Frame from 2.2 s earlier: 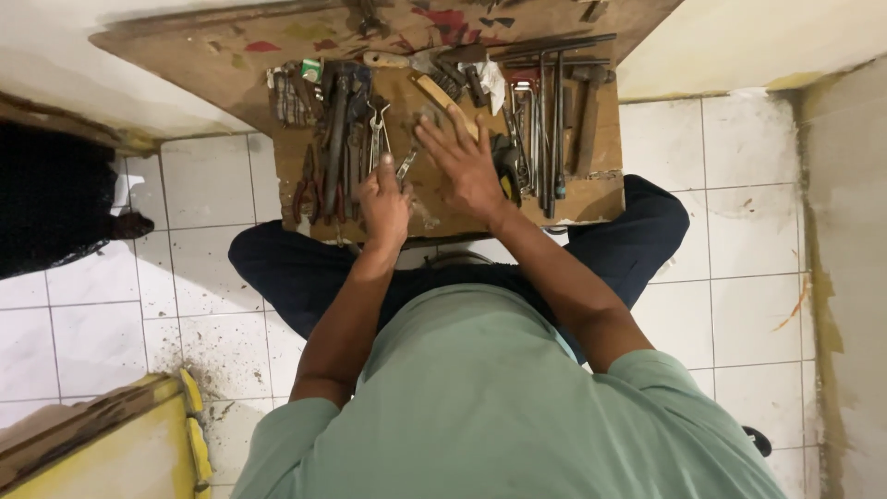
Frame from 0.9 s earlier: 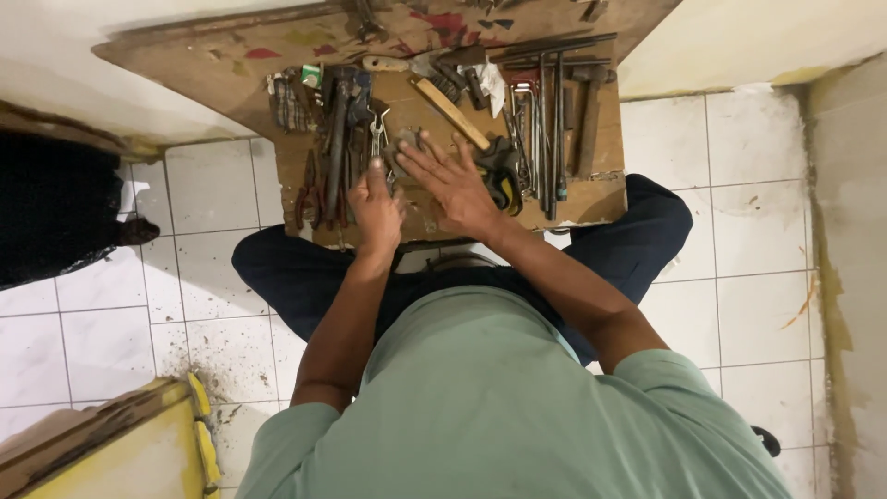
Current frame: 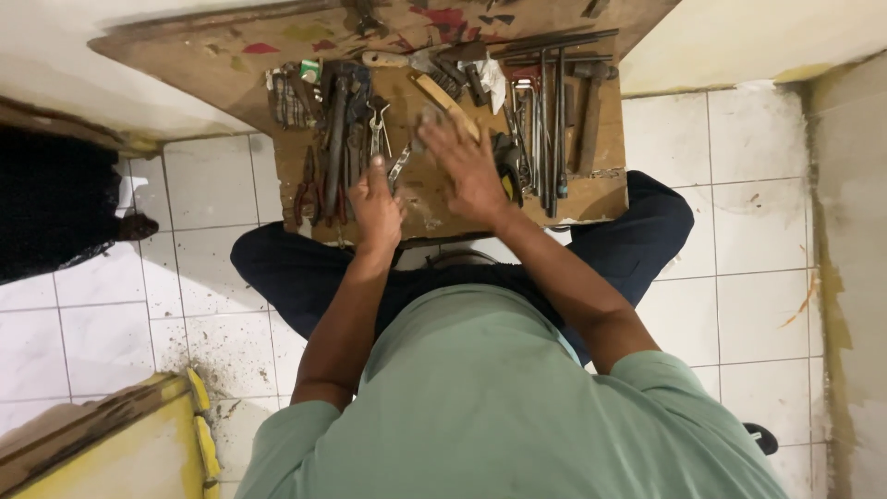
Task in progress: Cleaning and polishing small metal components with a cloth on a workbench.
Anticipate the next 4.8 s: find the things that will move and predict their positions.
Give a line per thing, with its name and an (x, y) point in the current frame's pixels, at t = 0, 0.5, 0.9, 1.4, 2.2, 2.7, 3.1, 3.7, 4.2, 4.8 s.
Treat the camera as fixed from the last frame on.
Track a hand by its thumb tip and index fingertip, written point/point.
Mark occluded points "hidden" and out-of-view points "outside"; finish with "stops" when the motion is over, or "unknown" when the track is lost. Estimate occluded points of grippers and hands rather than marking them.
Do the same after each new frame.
small open-end steel wrench: (398, 166) (397, 176) (401, 174) (420, 172) (414, 178) (409, 176) (403, 180) (403, 186) stops
small gray sandpaper piece: (425, 126) (410, 150) (430, 126) (447, 134) (432, 146) (439, 127) (430, 140) (421, 150) (428, 145) (424, 153)
left hand: (373, 158)/(393, 180) (374, 158)/(397, 181) (378, 162)/(393, 182) (410, 169)/(416, 169) (402, 169)/(415, 175) (389, 160)/(403, 181) (387, 161)/(399, 183) (390, 165)/(401, 185) stops
right hand: (444, 180)/(412, 133) (432, 186)/(405, 154) (443, 171)/(418, 130) (440, 151)/(426, 145) (450, 151)/(445, 132) (430, 173)/(416, 141) (442, 176)/(413, 146) (437, 187)/(404, 161) (440, 177)/(411, 149) (433, 185)/(408, 162)

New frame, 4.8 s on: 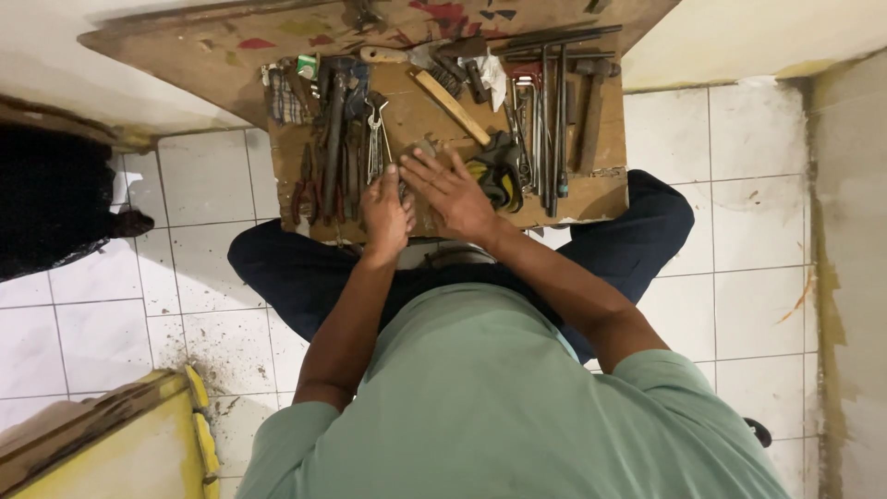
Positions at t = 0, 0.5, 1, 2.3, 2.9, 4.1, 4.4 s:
small open-end steel wrench: (403, 187) (409, 181) (410, 178) (397, 161) (412, 151) (413, 107) (389, 100)
small gray sandpaper piece: (421, 152) (436, 139) (441, 138) (451, 122) stops
gray and yellow cloth: (499, 171) (499, 171) (499, 171) (482, 172) (454, 169) (463, 152) (430, 165)
left hand: (388, 166)/(400, 189) (391, 165)/(401, 186) (390, 166)/(399, 189) (390, 169)/(400, 172) (403, 172)/(413, 166) (411, 142)/(420, 138) (390, 130)/(401, 127)
right hand: (431, 184)/(405, 161) (444, 180)/(416, 145) (439, 179)/(410, 149) (461, 185)/(464, 148) (498, 136)/(494, 135) (501, 112)/(503, 84) (432, 205)/(429, 152)

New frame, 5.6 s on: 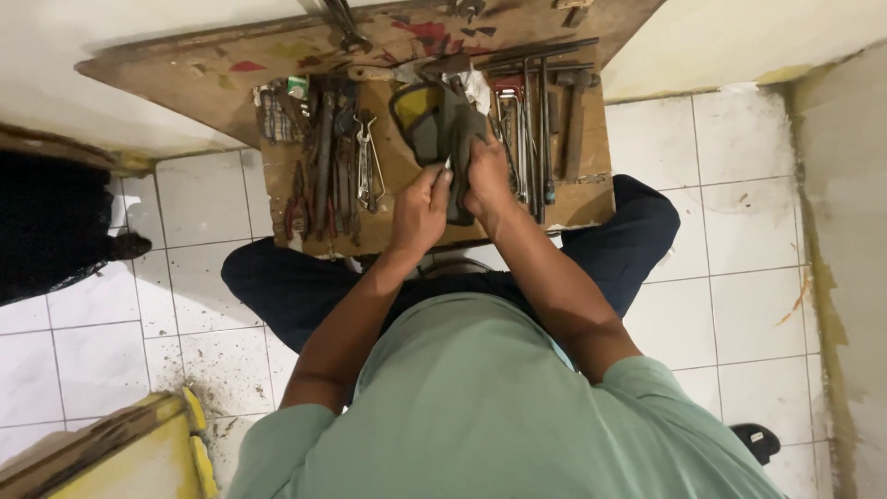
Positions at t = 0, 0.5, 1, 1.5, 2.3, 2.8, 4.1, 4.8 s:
small open-end steel wrench: (448, 162) (435, 151) (439, 178) (430, 174) (420, 165) (414, 159) hidden hidden
gray and yellow cloth: (441, 128) (467, 114) (441, 147) (430, 135) (423, 162) (438, 171) (438, 162) (434, 160)
left hand: (444, 178)/(453, 175) (424, 178)/(433, 184) (440, 193)/(441, 189) (431, 190)/(421, 189) (426, 192)/(418, 185) (408, 187)/(414, 179) (430, 206)/(431, 194) (429, 206)/(426, 198)
right hand: (471, 141)/(460, 130) (504, 109)/(498, 107) (461, 141)/(460, 146) (440, 146)/(447, 135) (431, 161)/(429, 164) (444, 163)/(459, 165) (452, 159)/(447, 162) (441, 159)/(441, 163)

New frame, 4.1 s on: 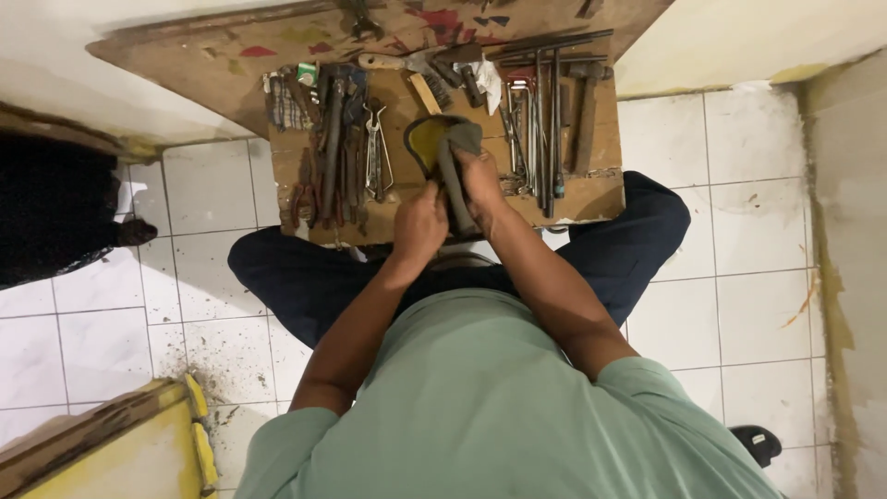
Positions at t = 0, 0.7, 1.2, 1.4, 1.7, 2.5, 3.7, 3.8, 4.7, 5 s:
small open-end steel wrench: hidden hidden hidden hidden (437, 189) (414, 150) hidden hidden (427, 174) (399, 152)
gray and yellow cloth: (446, 155) (442, 152) (445, 147) (450, 147) (477, 157) (434, 213) (445, 163) (459, 151) (510, 138) (489, 175)
left hand: (438, 199)/(439, 187) (437, 199)/(434, 191) (434, 187)/(438, 188) (438, 190)/(439, 195) (432, 198)/(429, 201) (419, 155)/(426, 157) (437, 194)/(430, 201) (442, 196)/(435, 204) (420, 198)/(425, 210) (402, 171)/(407, 179)
right hand: (460, 152)/(455, 155) (450, 152)/(450, 156) (453, 143)/(451, 152) (462, 147)/(458, 153) (483, 171)/(474, 145) (437, 197)/(430, 200) (449, 169)/(446, 162) (454, 160)/(445, 156) (517, 122)/(522, 108) (489, 178)/(486, 168)

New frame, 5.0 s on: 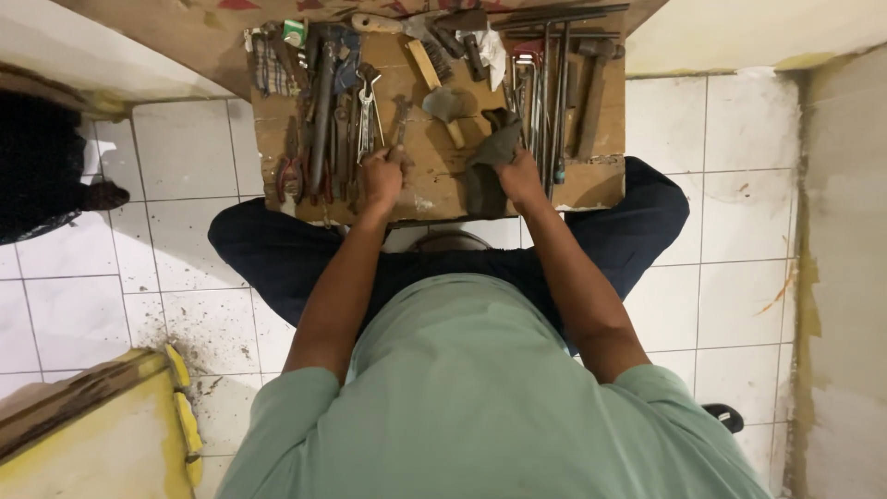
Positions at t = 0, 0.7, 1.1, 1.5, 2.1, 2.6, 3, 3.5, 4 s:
slim ring-end steel wrench: (510, 104) (510, 104) (510, 104) (510, 104) (519, 118) (516, 121) stops
left hand: (401, 150)/(406, 159) (400, 158)/(396, 159) (392, 160)/(389, 155) (393, 165)/(385, 159) (412, 176)/(408, 171) (409, 180)/(404, 175) (412, 184)/(407, 178) stops
right hand: (493, 161)/(490, 149) (496, 180)/(505, 161) (498, 176)/(509, 138) (492, 175)/(506, 137) (505, 154)/(510, 149) (534, 142)/(539, 138) (527, 145)/(534, 140) (527, 130)/(536, 131) (518, 131)/(533, 134)

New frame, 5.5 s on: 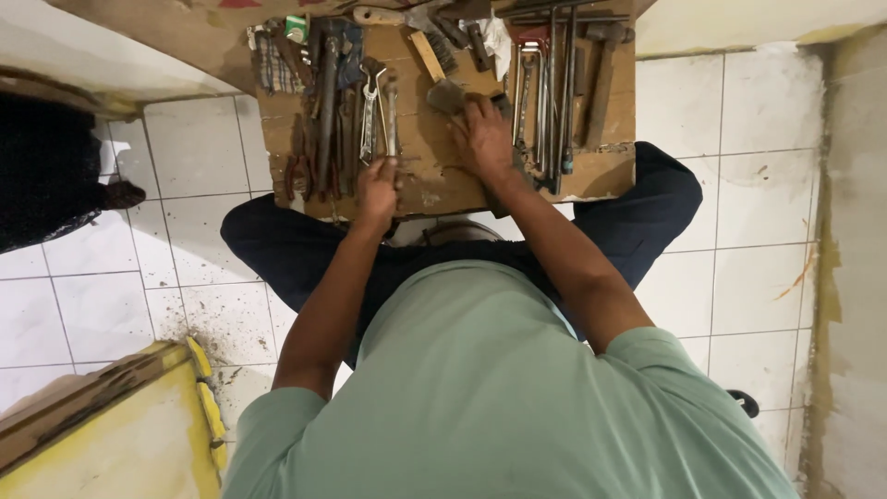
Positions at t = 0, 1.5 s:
small gray sandpaper piece: (445, 97) (418, 157)
slim ring-end steel wrench: (391, 125) (432, 146)
left hand: (394, 160)/(403, 168) (420, 172)/(423, 177)
right hand: (446, 124)/(463, 110) (435, 169)/(420, 156)

